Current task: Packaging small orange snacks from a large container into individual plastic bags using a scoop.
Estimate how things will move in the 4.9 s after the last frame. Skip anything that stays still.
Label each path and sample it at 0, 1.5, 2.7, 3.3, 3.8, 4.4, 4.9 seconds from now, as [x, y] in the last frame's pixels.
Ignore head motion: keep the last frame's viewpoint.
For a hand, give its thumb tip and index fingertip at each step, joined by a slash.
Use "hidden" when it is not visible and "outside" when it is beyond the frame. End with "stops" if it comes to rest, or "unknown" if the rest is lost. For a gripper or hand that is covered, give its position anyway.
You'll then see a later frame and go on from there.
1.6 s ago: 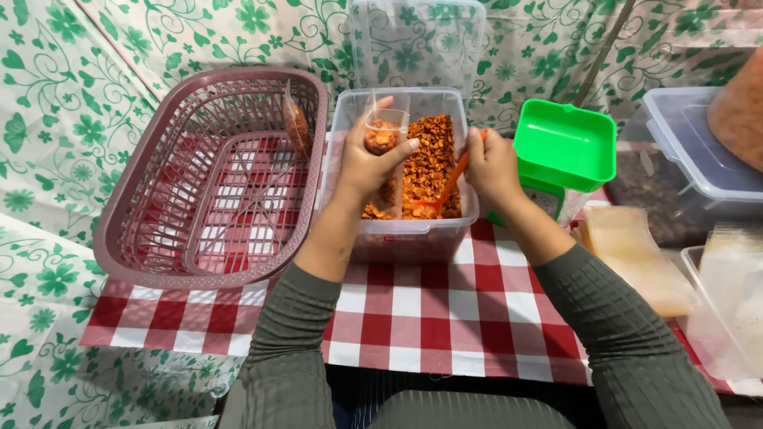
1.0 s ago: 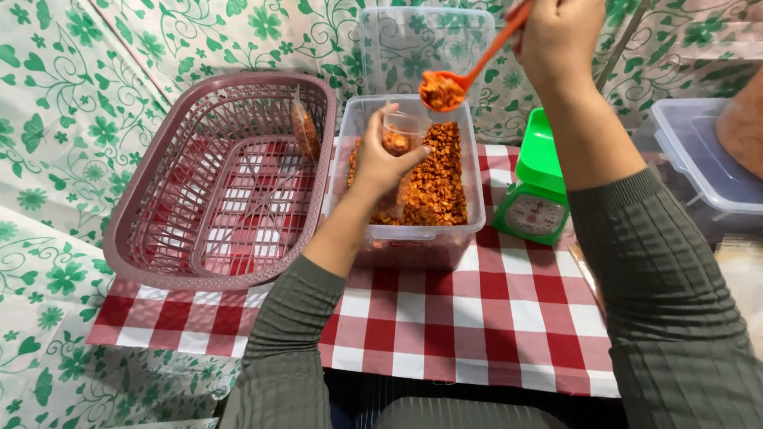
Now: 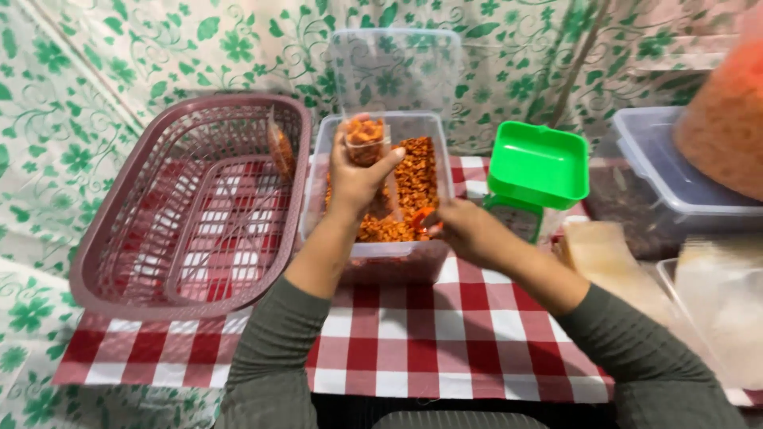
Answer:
small clear bag of orange snacks: [370, 161] [581, 125] [585, 132] [585, 132] [585, 132] [576, 135] [590, 117]
left hand: [405, 153]/[370, 119] [614, 129]/[557, 83] [670, 129]/[570, 69] [528, 358]/[551, 326] [516, 335]/[531, 312] [506, 316]/[517, 288] [505, 320]/[517, 293]
right hand: [430, 232]/[425, 224] [525, 325]/[520, 308] [523, 325]/[520, 308] [510, 350]/[505, 321] [509, 341]/[506, 326] [575, 118]/[644, 74] [573, 117]/[615, 68]

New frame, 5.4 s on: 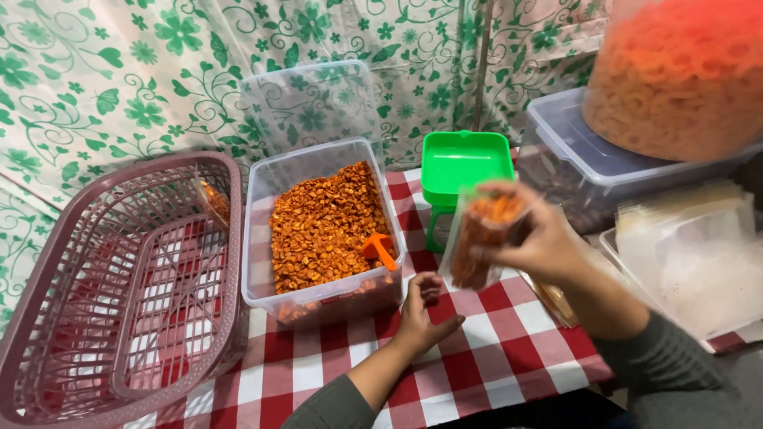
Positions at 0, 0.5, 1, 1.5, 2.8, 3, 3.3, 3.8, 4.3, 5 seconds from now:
small clear bag of orange snacks: [484, 236] [456, 295] [454, 293] [454, 291] [447, 295] [448, 293] [443, 298] [450, 293] [451, 296] [456, 297]
left hand: [460, 316]/[437, 280] [468, 325]/[435, 266] [469, 327]/[443, 274] [467, 321]/[441, 269] [473, 322]/[450, 271] [465, 317]/[448, 281] [466, 316]/[452, 284] [460, 299]/[450, 270] [458, 287]/[448, 286] [455, 289]/[451, 283]
right hand: [474, 256]/[477, 192] [447, 320]/[448, 262] [446, 316]/[449, 261] [446, 312]/[448, 258] [442, 287]/[440, 275] [440, 300]/[438, 264] [440, 293]/[439, 284] [459, 293]/[460, 273] [464, 280]/[460, 276] [468, 285]/[470, 273]

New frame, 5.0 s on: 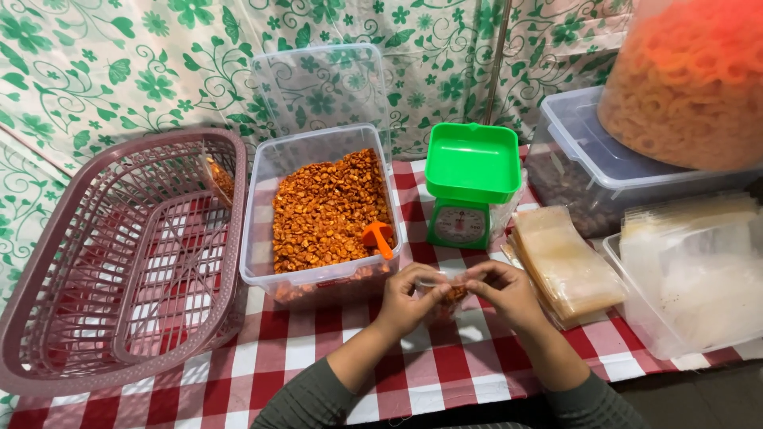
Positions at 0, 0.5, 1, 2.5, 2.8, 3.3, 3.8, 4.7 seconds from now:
left hand: [449, 287]/[445, 281] [454, 299]/[452, 295] [448, 289]/[444, 287] [447, 287]/[444, 284] [442, 292]/[444, 288] [443, 289]/[442, 290] [431, 290]/[438, 287] [430, 284]/[435, 286]
right hand: [463, 283]/[466, 271] [469, 292]/[470, 281] [455, 299]/[458, 271] [451, 290]/[453, 271] [454, 292]/[458, 283] [452, 296]/[450, 268] [456, 285]/[455, 265] [454, 294]/[456, 268]

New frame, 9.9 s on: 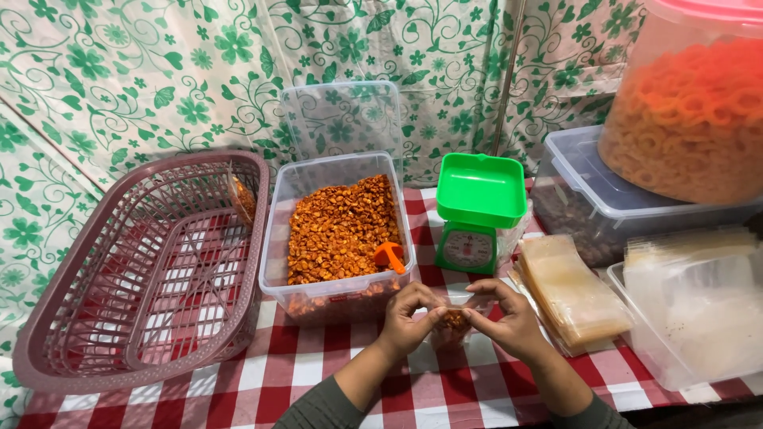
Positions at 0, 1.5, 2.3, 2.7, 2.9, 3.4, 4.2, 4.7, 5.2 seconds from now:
small clear bag of orange snacks: [453, 319] [454, 319] [453, 319] [451, 316] [451, 314] [451, 318] [448, 322] [452, 337] [429, 366]
left hand: [444, 308]/[438, 313] [446, 308]/[452, 311] [442, 307]/[441, 310] [441, 304]/[441, 308] [442, 302]/[445, 302] [444, 302]/[446, 300] [462, 350]/[459, 315] [458, 373]/[456, 343] [433, 403]/[437, 357]
right hand: [465, 312]/[469, 291] [463, 313]/[466, 294] [464, 313]/[467, 294] [462, 309]/[464, 292] [455, 314]/[453, 287] [451, 306]/[448, 289] [454, 316]/[449, 300] [470, 327]/[469, 316] [455, 352]/[452, 344]

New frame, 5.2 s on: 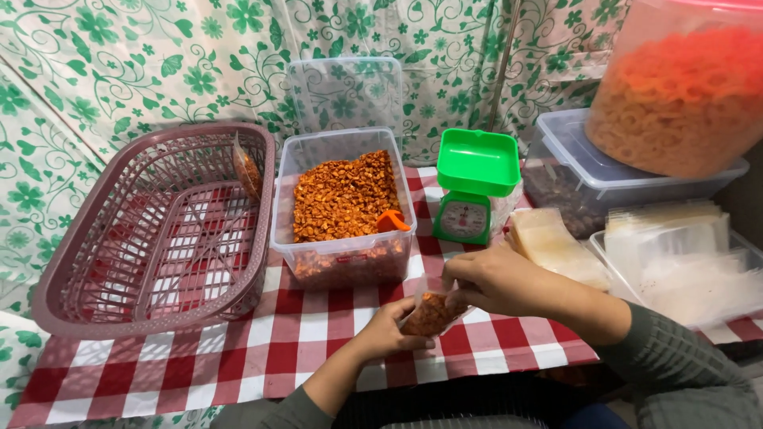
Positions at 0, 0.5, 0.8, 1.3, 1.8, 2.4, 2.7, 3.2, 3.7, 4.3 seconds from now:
small clear bag of orange snacks: [430, 313] [340, 321] [258, 257] [184, 163] [220, 164] stops
left hand: [434, 345]/[436, 308] [347, 347]/[337, 304] [255, 318]/[261, 311] [287, 314]/[289, 308] [276, 312]/[284, 309] [279, 324]/[283, 318] [269, 333]/[270, 327] [426, 309]/[424, 298] [444, 304]/[442, 294] [435, 303]/[437, 292]
right hand: [455, 297]/[452, 289] [354, 318]/[355, 307] [276, 226]/[266, 233] [193, 138]/[188, 140] [214, 145]/[224, 133] [220, 127]/[212, 93] [374, 237]/[362, 208] [586, 300]/[594, 261] [561, 297]/[570, 270] [566, 289]/[565, 278]

